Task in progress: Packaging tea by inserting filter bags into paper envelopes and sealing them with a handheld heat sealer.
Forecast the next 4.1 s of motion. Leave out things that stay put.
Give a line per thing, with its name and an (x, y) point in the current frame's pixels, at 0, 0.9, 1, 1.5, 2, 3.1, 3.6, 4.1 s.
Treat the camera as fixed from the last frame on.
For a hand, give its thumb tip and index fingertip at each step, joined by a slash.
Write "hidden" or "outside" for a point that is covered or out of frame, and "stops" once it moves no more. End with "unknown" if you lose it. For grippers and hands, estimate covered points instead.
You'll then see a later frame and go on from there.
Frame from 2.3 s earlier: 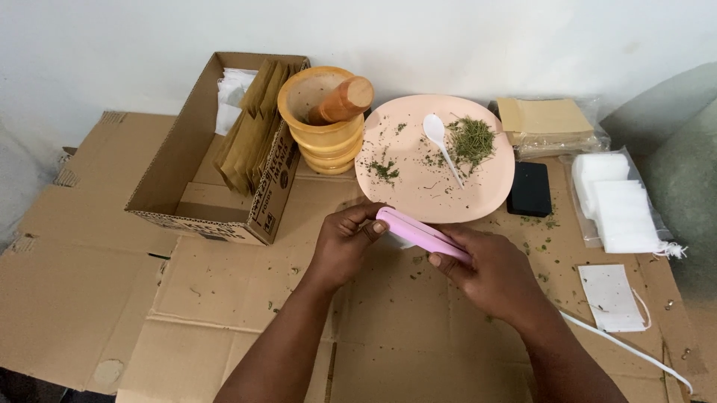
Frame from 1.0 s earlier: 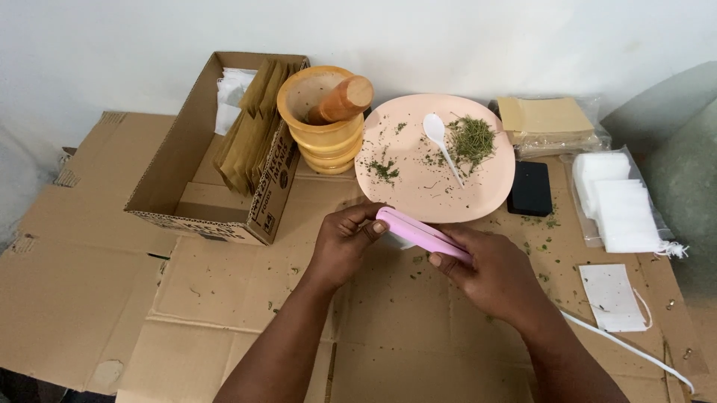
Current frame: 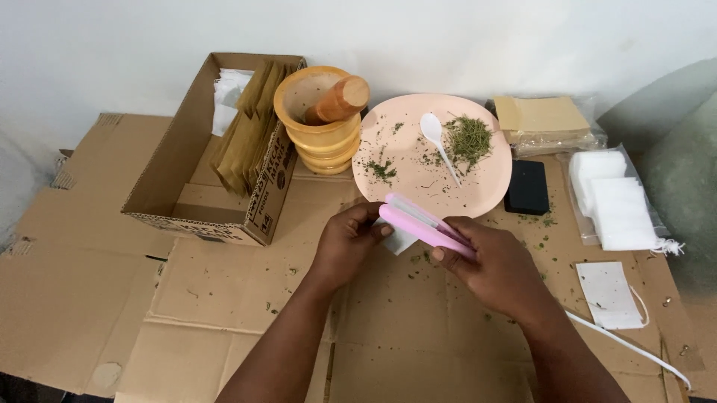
pink handheld heat sealer: (436, 232) (558, 196) (556, 196) (556, 196) (555, 194) hidden (562, 200) (562, 200)
white filled tea filter bag: (398, 237) (398, 225) (397, 224) (393, 221) (390, 228) stops
tan paper envelope: (541, 114) (541, 114) (541, 114) (541, 114) (541, 114) (527, 105) (529, 105) (491, 109)
left hand: (390, 228)/(392, 207) (383, 222)/(387, 205) (383, 222)/(387, 205) (380, 226)/(383, 204) (371, 230)/(376, 210) (375, 206)/(364, 197) stops
right hand: (438, 246)/(438, 222) (554, 211)/(574, 203) (554, 212)/(574, 203) (553, 210)/(571, 203) (553, 207)/(575, 188) (500, 132)/(514, 115) (506, 130)/(517, 128) (494, 124)/(501, 124)

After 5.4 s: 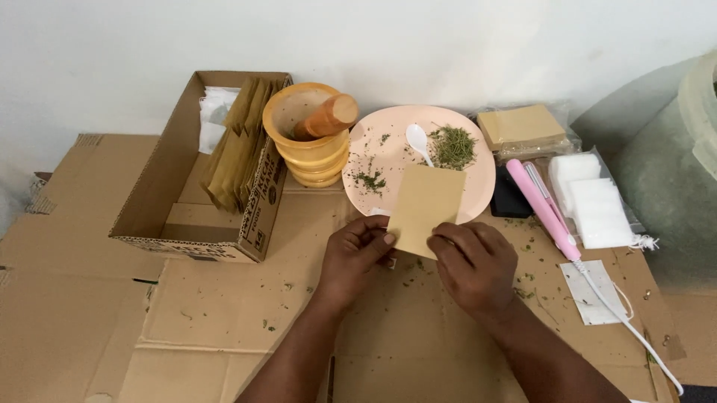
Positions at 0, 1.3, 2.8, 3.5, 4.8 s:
tan paper envelope: (427, 209) (417, 226) (410, 266) (398, 287) (395, 287)
left hand: (391, 236)/(391, 223) (371, 227)/(377, 231) (408, 301)/(418, 231) (405, 265)/(409, 242) (402, 261)/(406, 240)
right hand: (435, 235)/(430, 241) (449, 227)/(444, 237) (419, 259)/(420, 270) (414, 276)/(418, 285) (417, 275)/(408, 281)

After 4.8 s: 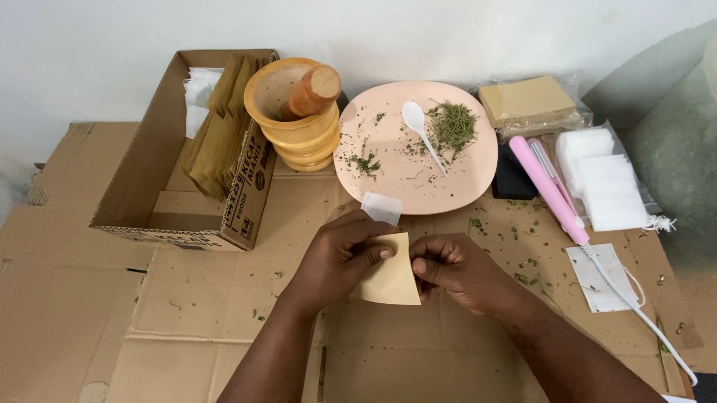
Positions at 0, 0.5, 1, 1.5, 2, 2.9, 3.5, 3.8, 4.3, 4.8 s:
tan paper envelope: (387, 275) (387, 274) (388, 273) (389, 273) (388, 273) (390, 271) (388, 275) (388, 270) (384, 256) (388, 252)
left hand: (392, 248)/(397, 225) (391, 246)/(395, 225) (390, 245)/(395, 226) (392, 246)/(396, 228) (393, 245)/(395, 227) (389, 246)/(394, 229) (386, 237)/(393, 229) (379, 240)/(385, 224) (361, 228)/(364, 207) (363, 229)/(369, 212)
right hand: (410, 262)/(401, 268) (410, 259)/(402, 266) (411, 248)/(402, 241) (415, 253)/(422, 243) (408, 260)/(420, 247) (410, 254)/(407, 253) (423, 271)/(390, 259) (420, 262)/(393, 247) (420, 251)/(404, 238) (424, 250)/(417, 245)

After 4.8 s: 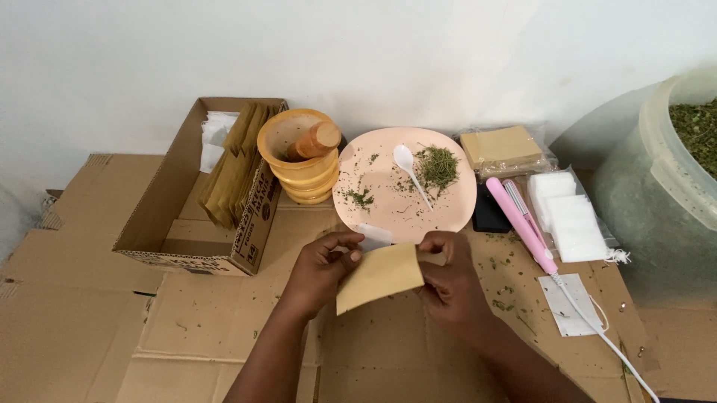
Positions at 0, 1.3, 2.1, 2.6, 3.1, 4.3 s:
tan paper envelope: (380, 276) (380, 278) (382, 292) (370, 284) (366, 280) (362, 281)
left hand: (358, 256)/(364, 240) (358, 250)/(365, 240) (378, 336)/(389, 265) (370, 322)/(376, 253) (376, 323)/(373, 242) (372, 297)/(378, 263)
right hand: (412, 275)/(405, 270) (409, 284)/(401, 293) (405, 291)/(409, 306) (392, 291)/(406, 296) (391, 288)/(392, 284) (384, 294)/(377, 275)

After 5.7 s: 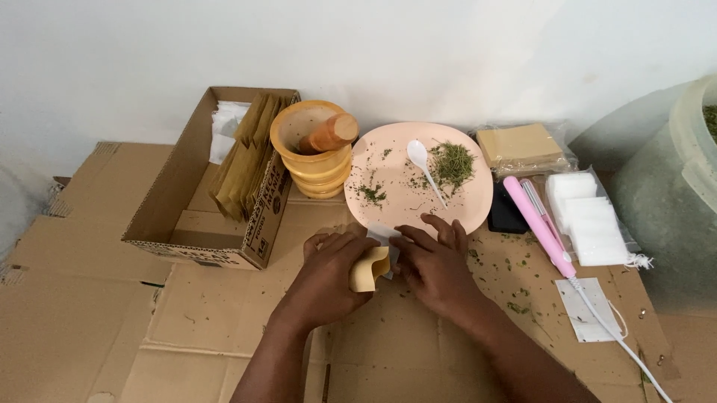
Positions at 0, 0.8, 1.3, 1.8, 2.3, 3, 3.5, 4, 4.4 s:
white filled tea filter bag: (387, 243) (441, 281) (436, 263) (424, 277) (425, 274) (423, 283) (423, 281) (424, 279) (425, 274)
tan paper envelope: (366, 272) (368, 263) (380, 265) (368, 264) (379, 271) (387, 282) stops
left hand: (368, 293)/(377, 244) (372, 284)/(378, 235) (381, 286)/(390, 235) (373, 277)/(386, 233) (382, 284)/(396, 235) (380, 299)/(407, 247) (378, 297)/(408, 245) (373, 295)/(406, 244) (371, 298)/(403, 247)
right hand: (395, 265)/(393, 245) (451, 269)/(446, 252) (439, 256)/(439, 246) (427, 272)/(429, 234) (427, 271)/(427, 239) (415, 281)/(414, 270) (414, 277)/(416, 265) (415, 273)/(420, 266) (418, 269)/(425, 261)

